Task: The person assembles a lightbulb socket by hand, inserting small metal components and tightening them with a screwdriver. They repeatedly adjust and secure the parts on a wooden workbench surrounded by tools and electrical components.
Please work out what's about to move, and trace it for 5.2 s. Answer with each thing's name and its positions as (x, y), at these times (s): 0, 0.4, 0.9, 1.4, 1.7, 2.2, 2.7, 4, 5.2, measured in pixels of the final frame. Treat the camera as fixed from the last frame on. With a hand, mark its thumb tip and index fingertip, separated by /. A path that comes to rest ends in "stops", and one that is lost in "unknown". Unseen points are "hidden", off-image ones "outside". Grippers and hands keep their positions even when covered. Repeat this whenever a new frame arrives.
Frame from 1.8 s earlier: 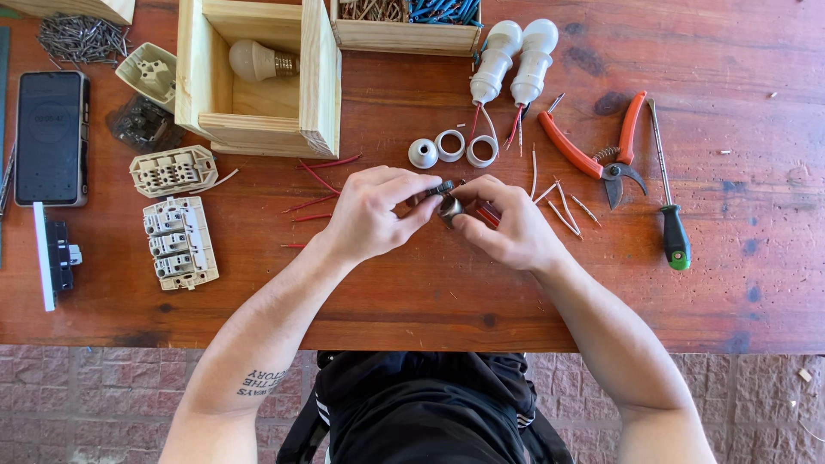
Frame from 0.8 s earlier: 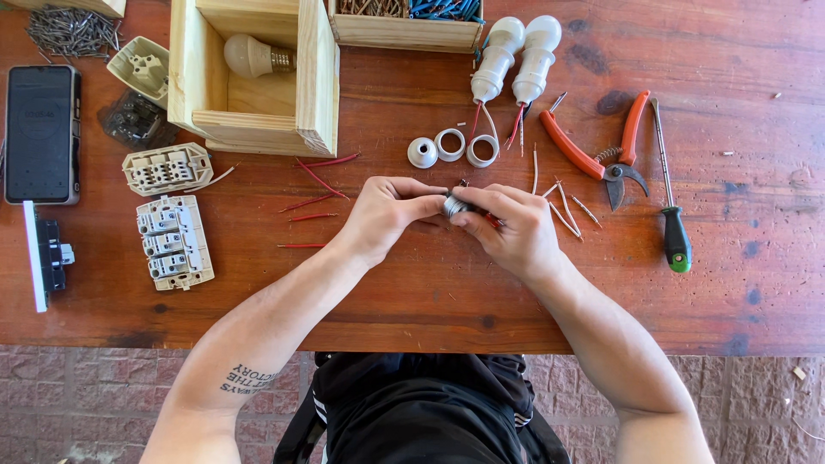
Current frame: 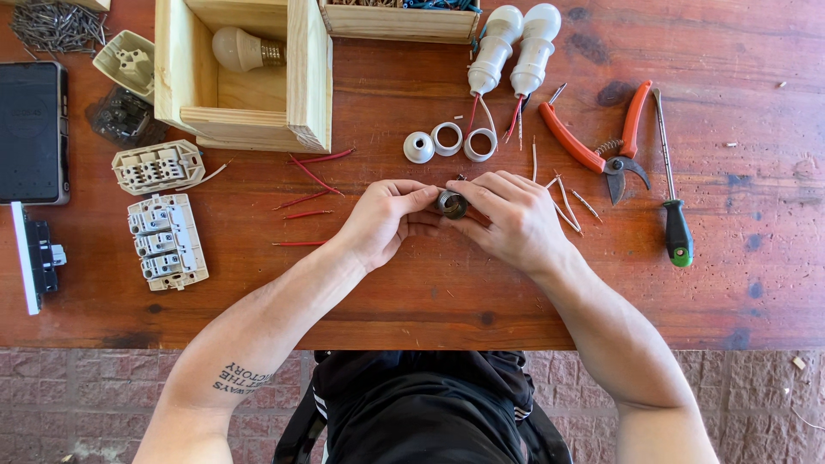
threaded metal socket shell: (452, 205) (451, 205) (445, 207) (446, 204) (450, 208) (455, 215) (455, 213) (434, 203) (439, 205)
left hand: (437, 189)/(447, 196) (440, 195)/(445, 199) (439, 192)/(445, 193) (440, 192)/(446, 193) (441, 202)/(456, 202) (447, 203)/(452, 205) (454, 203)/(459, 195) (427, 194)/(431, 183) (434, 196)/(438, 184)
right hand: (443, 216)/(449, 184) (439, 218)/(449, 184) (448, 226)/(448, 177) (453, 215)/(454, 191) (450, 219)/(446, 190) (459, 222)/(445, 195) (463, 216)/(445, 191) (453, 226)/(454, 217) (452, 208)/(450, 206)

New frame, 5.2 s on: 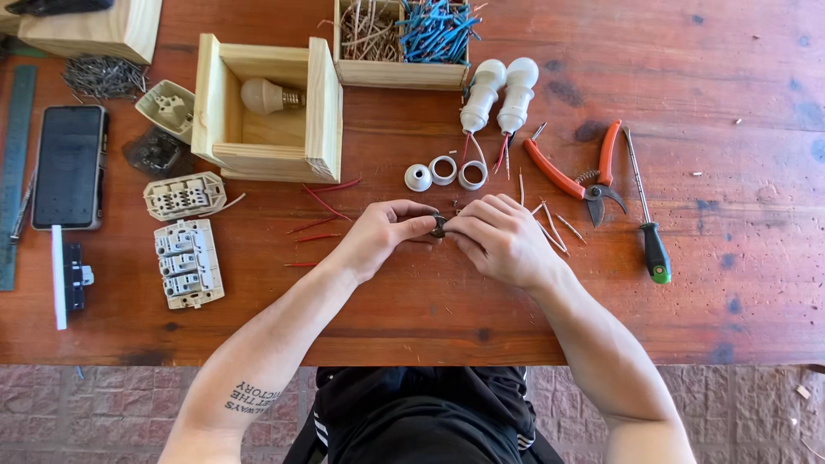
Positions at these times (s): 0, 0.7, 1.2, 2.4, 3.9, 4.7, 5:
threaded metal socket shell: (438, 228) (440, 229) (440, 232) (429, 224) (429, 234) (421, 237) (422, 238)
black socket terminal base: (438, 220) (436, 217) (436, 221) (427, 213) (427, 225) (421, 229) (422, 229)
left hand: (434, 220)/(438, 210) (437, 223)/(437, 209) (436, 225)/(439, 215) (424, 216)/(428, 205) (425, 227)/(430, 214) (416, 237)/(427, 220) (416, 238)/(427, 221)
right hand: (450, 229)/(448, 227) (458, 232)/(455, 228) (467, 220)/(467, 212) (455, 233)/(451, 222) (439, 243)/(441, 236) (436, 249)/(438, 242) (435, 250)/(437, 243)

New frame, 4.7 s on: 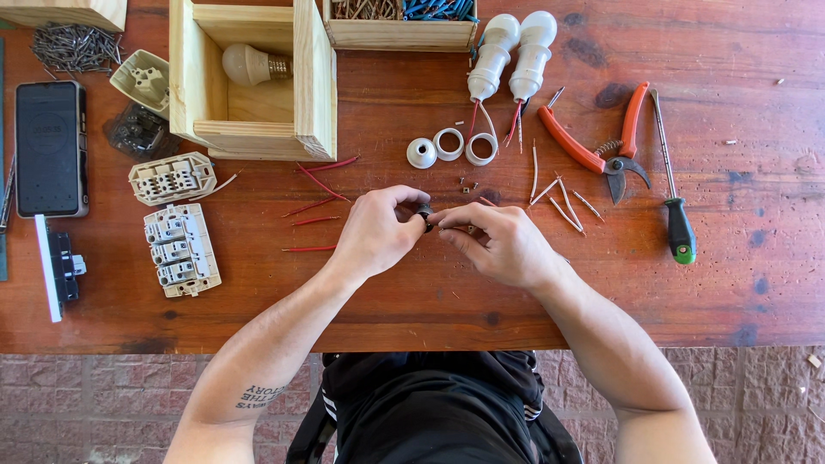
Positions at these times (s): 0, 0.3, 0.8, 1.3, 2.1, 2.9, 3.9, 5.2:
threaded metal socket shell: (424, 219) (425, 220) (423, 224) (417, 219) (421, 245) (425, 236) (421, 194) (412, 227)
black socket terminal base: (424, 210) (425, 210) (424, 215) (432, 211) (438, 243) (442, 230) (431, 187) (428, 219)
red-handled small screwdriver: (494, 206) (494, 206) (494, 206) (494, 206) (494, 206) (494, 206) (512, 217) (494, 202)
small brass screw: hidden hidden hidden (464, 222) (449, 245) (450, 236) (501, 276) (432, 223)
left hand: (419, 220)/(430, 200) (418, 220)/(430, 201) (418, 224)/(428, 206) (432, 218)/(437, 190) (435, 245)/(447, 223) (439, 234)/(448, 210) (415, 191)/(427, 169) (427, 224)/(432, 200)
right hand: (440, 234)/(441, 226) (439, 235)/(440, 227) (437, 235)/(438, 228) (461, 227)/(466, 215) (454, 251)/(450, 247) (453, 241)/(452, 233) (498, 236)/(492, 229) (439, 231)/(437, 220)

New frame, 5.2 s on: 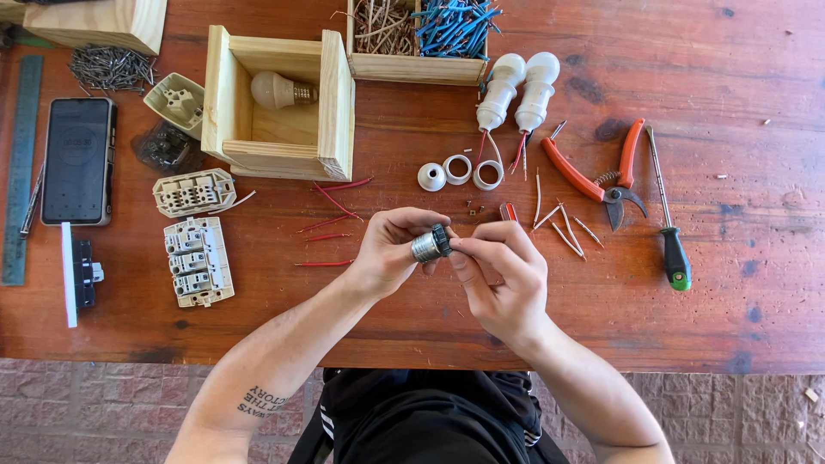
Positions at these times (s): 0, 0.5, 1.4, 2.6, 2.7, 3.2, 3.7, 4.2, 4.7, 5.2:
threaded metal socket shell: (425, 246) (433, 252) (424, 218) (368, 288) (371, 285) (398, 272) (413, 270) (414, 269) (410, 279) (410, 283)
black socket terminal base: (441, 240) (449, 245) (431, 206) (385, 295) (387, 292) (415, 273) (432, 264) (432, 280) (426, 291) (425, 299)
left hand: (440, 244)/(445, 221) (447, 246)/(451, 225) (415, 216)/(429, 195) (384, 298)/(403, 281) (386, 293)/(407, 276) (420, 272)/(437, 260) (432, 273)/(451, 263) (433, 268)/(451, 256) (431, 277)/(451, 265) (427, 284)/(450, 268)
right hand: (455, 250)/(453, 240) (454, 259)/(459, 252) (456, 229)/(446, 205) (456, 197)/(466, 194) (461, 200)/(469, 195) (467, 301)/(463, 299) (457, 297)/(448, 292) (451, 287)/(444, 286) (454, 296)/(443, 292) (453, 297)/(442, 296)

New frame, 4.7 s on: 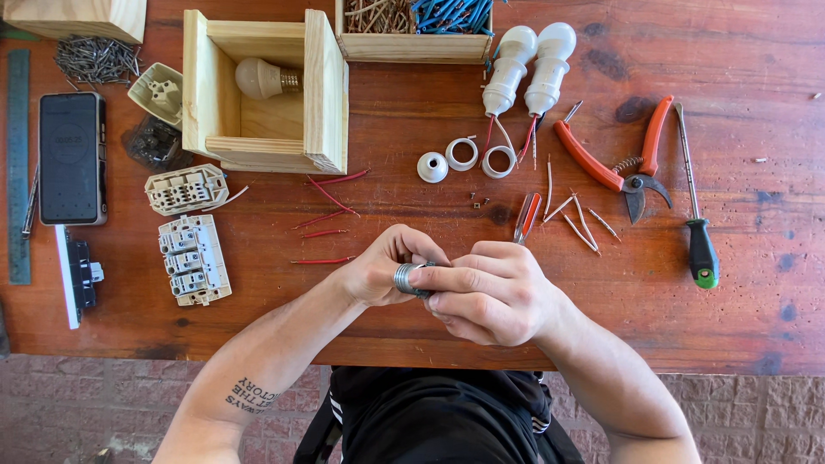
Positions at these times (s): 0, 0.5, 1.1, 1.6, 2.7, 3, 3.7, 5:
threaded metal socket shell: (406, 278) (405, 284) (404, 283) (410, 279) (425, 272) (428, 274) (423, 260) (417, 216)
black socket terminal base: (423, 291) (421, 300) (421, 300) (428, 281) (444, 273) (447, 276) (441, 258) (431, 208)
small brass terminal piece: hidden hidden hidden hidden hidden hidden (449, 264) (443, 213)
left hand: (428, 277)/(449, 263) (423, 286)/(448, 267) (424, 283)/(447, 266) (433, 281)/(447, 266) (443, 273)/(458, 261) (443, 274)/(458, 262) (439, 260)/(456, 246) (419, 214)/(430, 190)
right hand: (441, 310)/(430, 305) (440, 312)/(429, 309) (440, 308)/(432, 309) (449, 309)/(437, 309) (451, 289)/(452, 274) (448, 289)/(451, 273) (452, 270)/(456, 259) (443, 218)/(441, 205)

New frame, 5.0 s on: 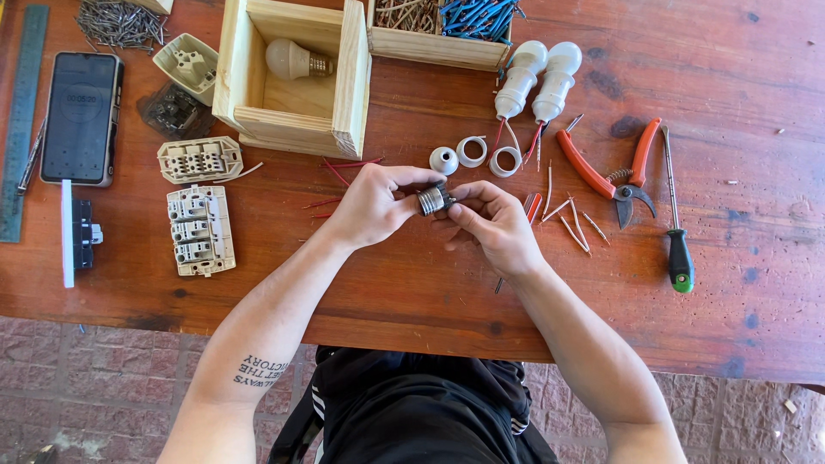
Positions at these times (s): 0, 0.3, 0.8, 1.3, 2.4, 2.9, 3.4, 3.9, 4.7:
threaded metal socket shell: (431, 201) (429, 209) (412, 226) (423, 253) (440, 250) (433, 261) (433, 265) (433, 261) (434, 208)
black socket terminal base: (445, 195) (446, 205) (428, 226) (439, 259) (455, 255) (449, 266) (448, 269) (449, 265) (450, 206)
small brass terminal piece: (452, 202) (453, 214) (468, 232) (452, 264) hidden hidden hidden hidden hidden
left hand: (433, 200)/(445, 178) (438, 207)/(448, 186) (433, 227)/(449, 213) (442, 262)/(459, 250) (454, 253)/(472, 250) (443, 267)/(467, 264) (441, 271)/(464, 273) (440, 265)/(465, 266) (443, 207)/(454, 197)
right hand: (453, 207)/(451, 196) (449, 221)/(454, 212) (474, 232)/(463, 233) (463, 263)/(450, 263) (476, 250)/(478, 258) (459, 282)/(454, 281) (467, 280)/(455, 283) (463, 280)/(453, 274) (483, 205)/(473, 179)

